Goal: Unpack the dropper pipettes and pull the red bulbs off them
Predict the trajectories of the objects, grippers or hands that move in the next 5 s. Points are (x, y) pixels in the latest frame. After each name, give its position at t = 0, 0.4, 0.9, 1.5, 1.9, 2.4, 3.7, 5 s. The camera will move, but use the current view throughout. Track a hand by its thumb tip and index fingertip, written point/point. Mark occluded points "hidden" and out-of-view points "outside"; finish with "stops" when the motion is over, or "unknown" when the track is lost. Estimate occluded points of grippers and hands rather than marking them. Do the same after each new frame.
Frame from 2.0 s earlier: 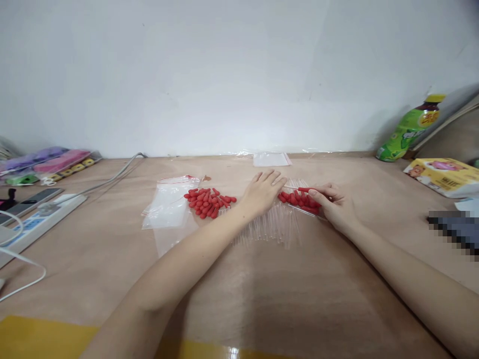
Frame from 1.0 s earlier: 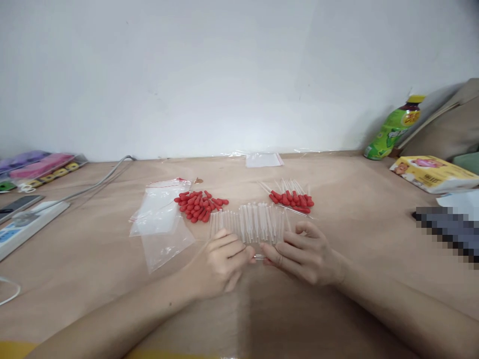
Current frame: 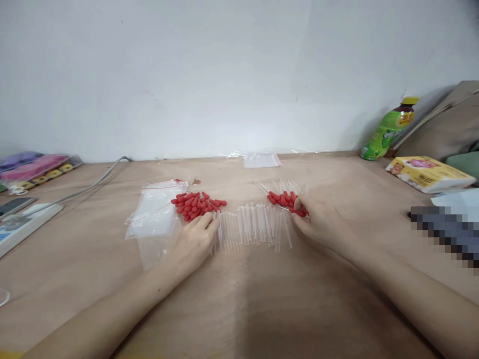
clear glass dropper tube: hidden hidden hidden hidden (301, 191) hidden (255, 258) (210, 212)
red rubber bulb: hidden hidden hidden hidden (307, 201) hidden (268, 261) (312, 202)
left hand: (211, 227)/(216, 229) (219, 234)/(220, 235) (286, 262)/(296, 240) (269, 270)/(277, 246) (255, 265)/(264, 252) (253, 265)/(263, 252) (251, 259)/(255, 256) (200, 226)/(213, 218)
right hand: (299, 215)/(299, 215) (303, 215)/(301, 214) (300, 218)/(298, 212) (300, 206)/(302, 207) (305, 192)/(315, 202) unknown

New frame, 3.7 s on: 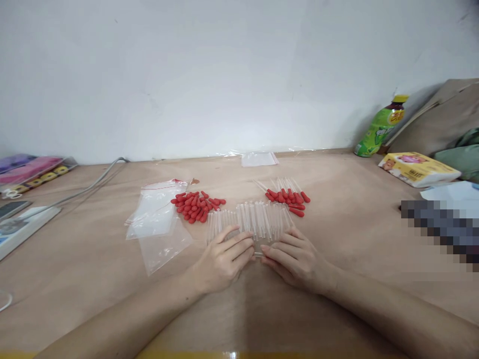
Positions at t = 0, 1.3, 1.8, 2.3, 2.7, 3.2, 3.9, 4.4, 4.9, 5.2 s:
clear glass dropper tube: (255, 254) (210, 211) (217, 223) hidden hidden hidden hidden hidden hidden hidden
red rubber bulb: (267, 256) (309, 199) hidden hidden hidden hidden hidden hidden hidden hidden
clear glass dropper tube: hidden hidden hidden (297, 187) (297, 187) (261, 218) (257, 251) (258, 253) (211, 213) (220, 217)
red rubber bulb: hidden hidden hidden (306, 197) (305, 197) (279, 222) (268, 253) (270, 254) (315, 204) (309, 194)
left hand: (251, 255)/(255, 252) (201, 224)/(213, 217) (219, 228)/(219, 233) (224, 265)/(241, 231) (225, 256)/(240, 226) (237, 233)/(249, 216) (253, 252)/(256, 249) (250, 255)/(257, 249) (212, 217)/(218, 205) (218, 224)/(225, 220)
right hand: (267, 257)/(265, 255) (307, 202)/(305, 195) (308, 196)/(306, 194) (302, 190)/(312, 199) (301, 192)/(309, 198) (279, 226)/(272, 219) (266, 256)/(262, 248) (276, 259)/(266, 256) (306, 203)/(299, 197) (310, 198)/(308, 192)

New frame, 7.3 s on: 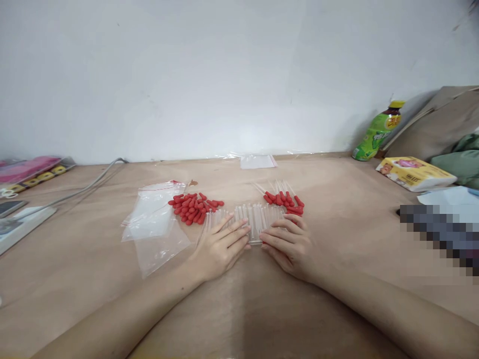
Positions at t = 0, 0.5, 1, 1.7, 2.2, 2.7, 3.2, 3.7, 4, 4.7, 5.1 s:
clear glass dropper tube: (254, 242) (253, 250) (255, 255) (222, 217) (225, 227) hidden hidden hidden hidden hidden hidden
red rubber bulb: (269, 244) (266, 252) (270, 257) (317, 199) (298, 211) hidden hidden hidden hidden hidden hidden
clear glass dropper tube: hidden hidden hidden hidden hidden hidden (291, 190) (298, 175) (275, 202) (256, 249) (258, 255)
red rubber bulb: hidden hidden hidden hidden hidden hidden (298, 201) (306, 189) (293, 208) (267, 253) (268, 257)
left hand: (247, 247)/(252, 240) (246, 253)/(256, 245) (242, 255)/(254, 248) (218, 225)/(230, 218) (233, 251)/(236, 231) (234, 254)/(240, 224) (229, 252)/(238, 224) (226, 248)/(237, 224) (228, 229)/(237, 211) (255, 250)/(258, 246) (252, 255)/(258, 254)
right hand: (267, 244)/(259, 237) (264, 250)/(260, 245) (277, 259)/(269, 257) (305, 198)/(311, 197) (296, 211)/(301, 207) (306, 197)/(308, 199) (294, 200)/(303, 203) (302, 184)/(303, 192) (291, 211)/(284, 205) (265, 248)/(259, 241) (272, 257)/(263, 252)

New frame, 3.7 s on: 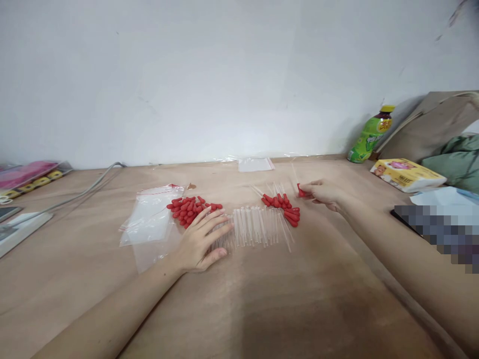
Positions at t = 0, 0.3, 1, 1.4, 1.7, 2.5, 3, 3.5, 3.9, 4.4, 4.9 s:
clear glass dropper tube: (295, 177) (273, 204) (255, 252) (256, 257) (257, 260) (211, 218) (215, 228) hidden hidden hidden hidden
red rubber bulb: (303, 191) (290, 211) (265, 255) (266, 259) (269, 260) (314, 197) (301, 205) (302, 209) (302, 209) hidden hidden
clear glass dropper tube: hidden hidden hidden hidden hidden hidden hidden hidden (284, 191) (285, 188) (257, 219)
red rubber bulb: hidden hidden hidden hidden hidden hidden hidden hidden hidden (291, 198) (280, 226)
left hand: (225, 251)/(235, 227) (227, 232)/(236, 213) (254, 253)/(256, 249) (251, 258)/(257, 256) (250, 262)/(256, 258) (209, 227)/(211, 230) (223, 236)/(217, 236) (226, 240)/(227, 229) (227, 237)/(228, 229) (227, 236)/(228, 228) (223, 232)/(230, 212)
right hand: (299, 186)/(300, 194) (288, 213)/(282, 207) (263, 251)/(258, 244) (270, 259)/(262, 255) (280, 266)/(264, 261) (300, 191)/(306, 193) (290, 199)/(295, 203) (294, 199)/(300, 205) (290, 191)/(295, 200) (290, 194)/(291, 201) (278, 228)/(272, 223)

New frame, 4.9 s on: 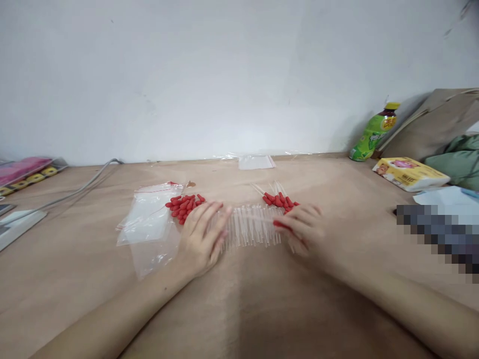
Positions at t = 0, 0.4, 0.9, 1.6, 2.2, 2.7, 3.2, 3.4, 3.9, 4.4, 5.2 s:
clear glass dropper tube: (260, 218) (254, 252) (257, 264) (253, 255) (210, 214) (218, 227) hidden hidden hidden hidden hidden
red rubber bulb: (283, 225) (267, 254) (268, 266) (279, 257) (311, 195) (303, 205) hidden hidden hidden hidden hidden
clear glass dropper tube: hidden hidden hidden hidden hidden hidden hidden (280, 188) (280, 188) (279, 183) (251, 242)
red rubber bulb: hidden hidden hidden hidden hidden hidden hidden hidden (287, 197) (286, 193) (263, 245)
left hand: (224, 232)/(232, 211) (247, 255)/(253, 248) (252, 266)/(258, 265) (236, 255)/(245, 252) (208, 224)/(213, 222) (218, 231)/(220, 225) (216, 226)/(220, 217) (215, 223)/(219, 215) (218, 226)/(223, 221) (218, 228)/(223, 222) (245, 245)/(250, 239)
right hand: (281, 228)/(275, 223) (264, 257)/(259, 246) (269, 264)/(263, 264) (286, 258)/(275, 257) (308, 197)/(308, 193) (301, 201)/(300, 204) (301, 200)/(301, 203) (298, 194)/(300, 197) (280, 196)/(287, 201) (281, 186)/(287, 193) (262, 245)/(256, 239)

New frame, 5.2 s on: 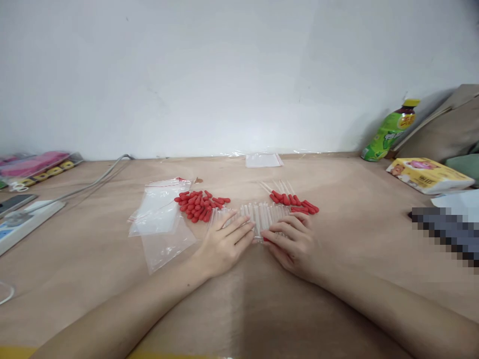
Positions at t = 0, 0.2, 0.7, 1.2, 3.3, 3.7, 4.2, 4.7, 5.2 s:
clear glass dropper tube: (257, 238) (257, 246) (256, 242) (211, 214) hidden hidden hidden hidden hidden
red rubber bulb: (269, 241) (267, 248) (281, 242) (322, 190) hidden hidden hidden hidden hidden
clear glass dropper tube: hidden hidden hidden hidden (297, 173) (260, 240) (262, 251) (261, 253) (239, 220)
red rubber bulb: hidden hidden hidden hidden (302, 187) (275, 243) (273, 253) (273, 254) (299, 214)
left hand: (252, 241)/(256, 235) (253, 247)/(258, 243) (245, 245)/(251, 242) (208, 216)/(214, 208) (237, 244)/(245, 241) (251, 242)/(261, 228) (257, 252)/(260, 251) (252, 254)/(259, 250) (232, 225)/(238, 221)
right hand: (268, 241)/(262, 236) (268, 246)/(262, 240) (288, 244)/(279, 245) (321, 193)/(321, 186) (295, 179)/(299, 188) (276, 244)/(269, 237) (277, 250)/(270, 249) (284, 260)/(269, 254) (303, 230)/(293, 221)

